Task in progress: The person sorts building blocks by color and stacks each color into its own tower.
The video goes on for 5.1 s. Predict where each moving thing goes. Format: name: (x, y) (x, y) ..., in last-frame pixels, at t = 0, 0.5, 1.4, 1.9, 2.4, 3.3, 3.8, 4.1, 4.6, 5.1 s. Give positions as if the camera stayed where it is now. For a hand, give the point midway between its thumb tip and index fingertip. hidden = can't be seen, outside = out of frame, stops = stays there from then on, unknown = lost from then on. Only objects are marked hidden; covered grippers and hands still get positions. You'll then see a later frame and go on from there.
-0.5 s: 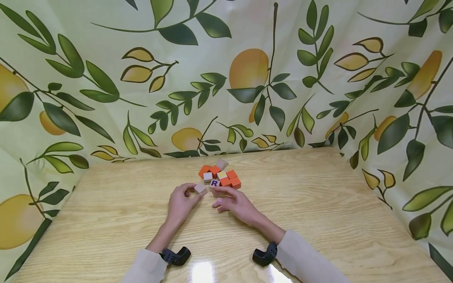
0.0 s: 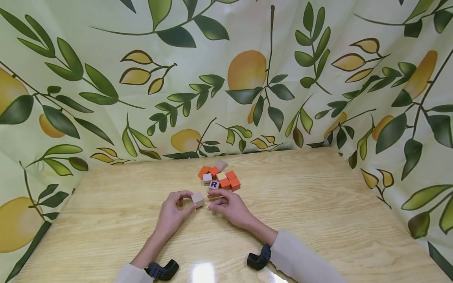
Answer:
plain wooden cube: (197, 200) (193, 208) (178, 209) stops
wooden cube with purple letter R: (214, 186) (214, 186) (214, 186) (214, 186) (214, 186) (213, 189) (211, 193) (209, 196) (209, 198) (204, 198)
left hand: (196, 202) (191, 211) (175, 211) stops
right hand: (211, 201) (199, 209) (182, 211) (182, 212) (207, 198) (212, 191) (210, 195) (209, 197) (210, 200) (206, 201)

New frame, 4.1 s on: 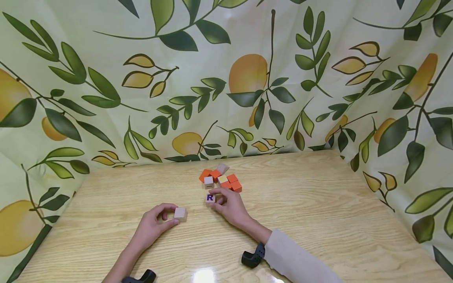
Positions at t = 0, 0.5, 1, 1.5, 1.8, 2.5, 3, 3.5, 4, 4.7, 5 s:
wooden cube with purple letter R: (210, 199) (210, 201) (206, 201) (194, 207) (190, 211) stops
right hand: (210, 200) (211, 203) (207, 204) (194, 211) (191, 213) stops

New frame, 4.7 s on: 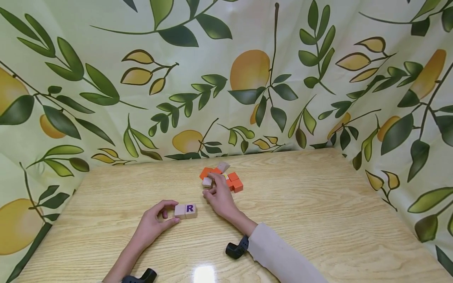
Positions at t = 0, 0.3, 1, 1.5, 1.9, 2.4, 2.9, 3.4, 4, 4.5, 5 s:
wooden cube with pale top: (207, 182) (204, 187) (199, 192) (199, 189) (190, 194) (181, 204) (179, 205) stops
right hand: (206, 184) (205, 187) (200, 194) (199, 191) (190, 196) (182, 206) stops

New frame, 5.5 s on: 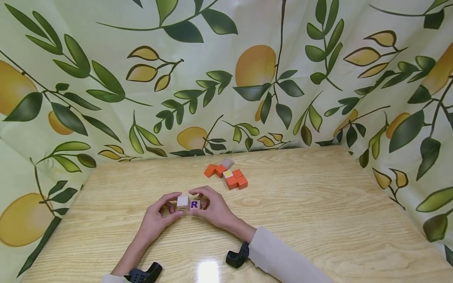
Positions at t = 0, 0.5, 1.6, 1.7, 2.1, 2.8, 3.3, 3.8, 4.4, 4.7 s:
wooden cube with yellow picture: (227, 175) (227, 175) (227, 175) (227, 175) (227, 174) (223, 178) (218, 183) (214, 188) (211, 192) (211, 192)
right hand: (189, 204) (191, 206) (214, 185) (217, 182) (227, 174) (224, 178) (219, 183) (216, 191) (209, 190) (209, 191)

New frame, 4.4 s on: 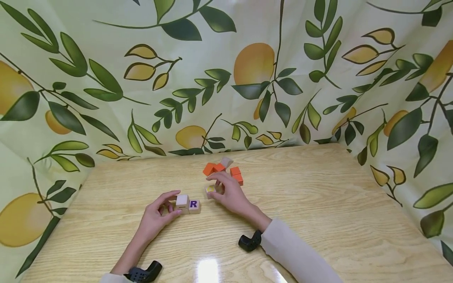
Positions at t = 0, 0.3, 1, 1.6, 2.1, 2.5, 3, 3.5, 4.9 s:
wooden cube with yellow picture: (210, 191) (210, 191) (210, 193) (208, 196) (200, 196) (194, 201) stops
right hand: (208, 188) (208, 190) (211, 193) (209, 196) (202, 198) (197, 202) stops

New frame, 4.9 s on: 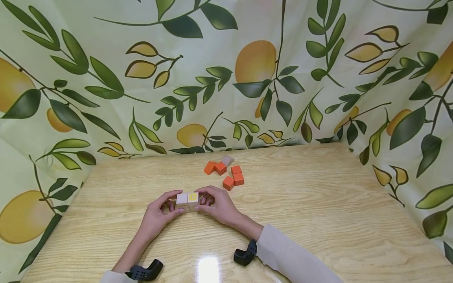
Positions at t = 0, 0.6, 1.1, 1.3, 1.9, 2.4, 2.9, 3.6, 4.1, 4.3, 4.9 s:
right hand: (196, 202) (200, 192) (225, 163) (230, 160) (242, 157) (234, 158) (230, 159) (230, 159) (233, 158) stops

